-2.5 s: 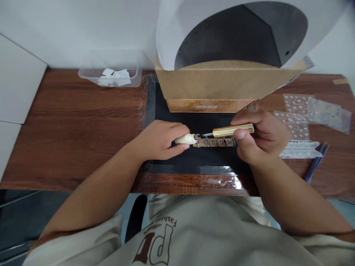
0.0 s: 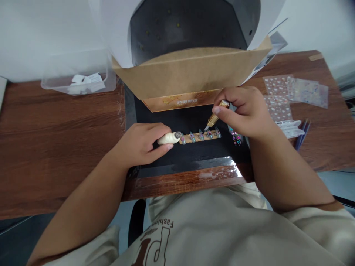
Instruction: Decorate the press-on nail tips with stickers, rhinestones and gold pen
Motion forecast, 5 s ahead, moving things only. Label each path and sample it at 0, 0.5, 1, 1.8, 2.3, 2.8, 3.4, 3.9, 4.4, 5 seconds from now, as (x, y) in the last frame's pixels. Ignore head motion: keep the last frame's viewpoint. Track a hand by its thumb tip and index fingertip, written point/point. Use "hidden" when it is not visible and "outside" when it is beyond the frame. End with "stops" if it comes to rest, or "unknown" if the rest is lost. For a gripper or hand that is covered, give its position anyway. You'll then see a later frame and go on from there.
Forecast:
gold-handled polish brush cap: (217, 114) (216, 118) (216, 118) (215, 118) (215, 118) (215, 115) (214, 112) (219, 112) (205, 122) (189, 132)
right hand: (211, 110)/(217, 116) (209, 115)/(217, 121) (210, 114)/(217, 120) (209, 115)/(216, 120) (209, 114)/(215, 118) (209, 112)/(212, 117) (210, 110)/(210, 113) (218, 107)/(217, 111) unknown

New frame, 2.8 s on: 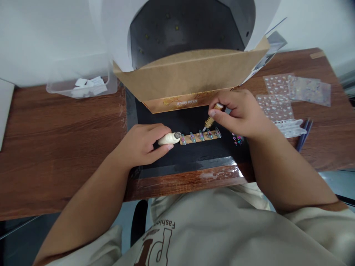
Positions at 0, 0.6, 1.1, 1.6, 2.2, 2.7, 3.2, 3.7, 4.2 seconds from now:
gold-handled polish brush cap: (214, 115) (213, 112) (218, 113) (204, 122) (189, 133) (213, 115) (208, 125) (213, 119) (214, 121)
right hand: (208, 113)/(211, 117) (209, 110)/(210, 113) (217, 108)/(216, 112) unknown

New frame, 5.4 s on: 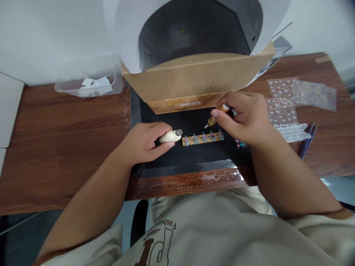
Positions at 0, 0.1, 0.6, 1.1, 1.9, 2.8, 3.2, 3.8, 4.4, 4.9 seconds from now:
gold-handled polish brush cap: (219, 115) (220, 117) (220, 113) (224, 110) (213, 122) (202, 125) (224, 110) (224, 113) (224, 116) (228, 111)
right hand: (212, 113)/(218, 116) (212, 114)/(218, 119) (213, 111)/(220, 114) (224, 105)/(222, 112) (211, 123)/(209, 121) (198, 126)/(200, 126) (221, 104)/(222, 114) (215, 109)/(227, 114) (216, 111)/(227, 116) (219, 107)/(229, 112)

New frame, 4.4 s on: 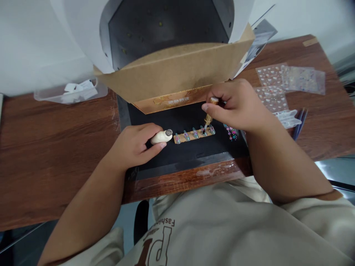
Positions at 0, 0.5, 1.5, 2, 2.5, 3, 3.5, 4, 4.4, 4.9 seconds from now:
gold-handled polish brush cap: (211, 111) (214, 106) (214, 105) (214, 104) (220, 117) (203, 127) (182, 137) (192, 127) (224, 102) (216, 106)
right hand: (203, 107)/(214, 110) (205, 102)/(215, 106) (206, 102)/(218, 106) (206, 101)/(216, 104) (213, 123)/(210, 117) (201, 137)/(201, 129) (179, 149)/(181, 138) (189, 129)/(190, 128) (225, 89)/(221, 103) (208, 103)/(222, 106)

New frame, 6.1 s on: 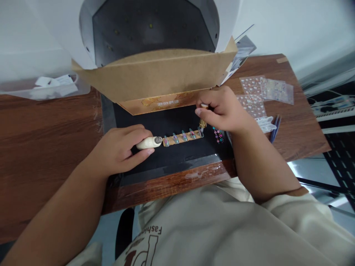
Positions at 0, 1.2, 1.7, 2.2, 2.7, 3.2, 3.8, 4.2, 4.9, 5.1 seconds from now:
gold-handled polish brush cap: (204, 115) (206, 111) (203, 113) (202, 112) (210, 104) (206, 109) (180, 127) (188, 119) (179, 126) (167, 134)
left hand: (153, 149)/(150, 145) (151, 148)/(149, 144) (151, 148)/(150, 145) (151, 147)/(149, 143) (151, 148)/(149, 143) (152, 148)/(149, 144) (150, 145)/(148, 138) (150, 144)/(149, 138) (154, 148)/(151, 142) (155, 149)/(152, 144)
right hand: (195, 111)/(204, 116) (198, 106)/(206, 110) (198, 110)/(204, 114) (197, 108)/(201, 110) (200, 100)/(204, 104) (199, 104)/(203, 106) (175, 131)/(179, 127) (188, 123)/(185, 117) (176, 132)/(174, 124) (162, 144)/(166, 135)

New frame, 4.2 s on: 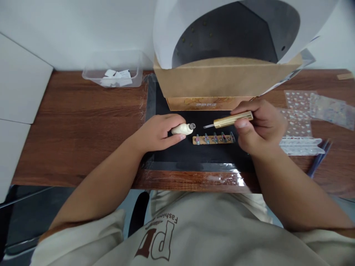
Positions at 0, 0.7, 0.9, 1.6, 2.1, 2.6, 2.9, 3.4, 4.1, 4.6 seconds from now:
gold-handled polish brush cap: (233, 120) (223, 124) (208, 130) (219, 124) (220, 124) (217, 125) (220, 123) (218, 124) (221, 122) (221, 127)
right hand: (234, 123)/(228, 117) (220, 129)/(217, 122) (202, 137)/(205, 130) (214, 125)/(217, 125) (215, 126)/(217, 123) (213, 126)/(215, 124) (215, 124)/(216, 122) (214, 123)/(216, 122) (216, 121)/(219, 121) (215, 127)/(217, 128)

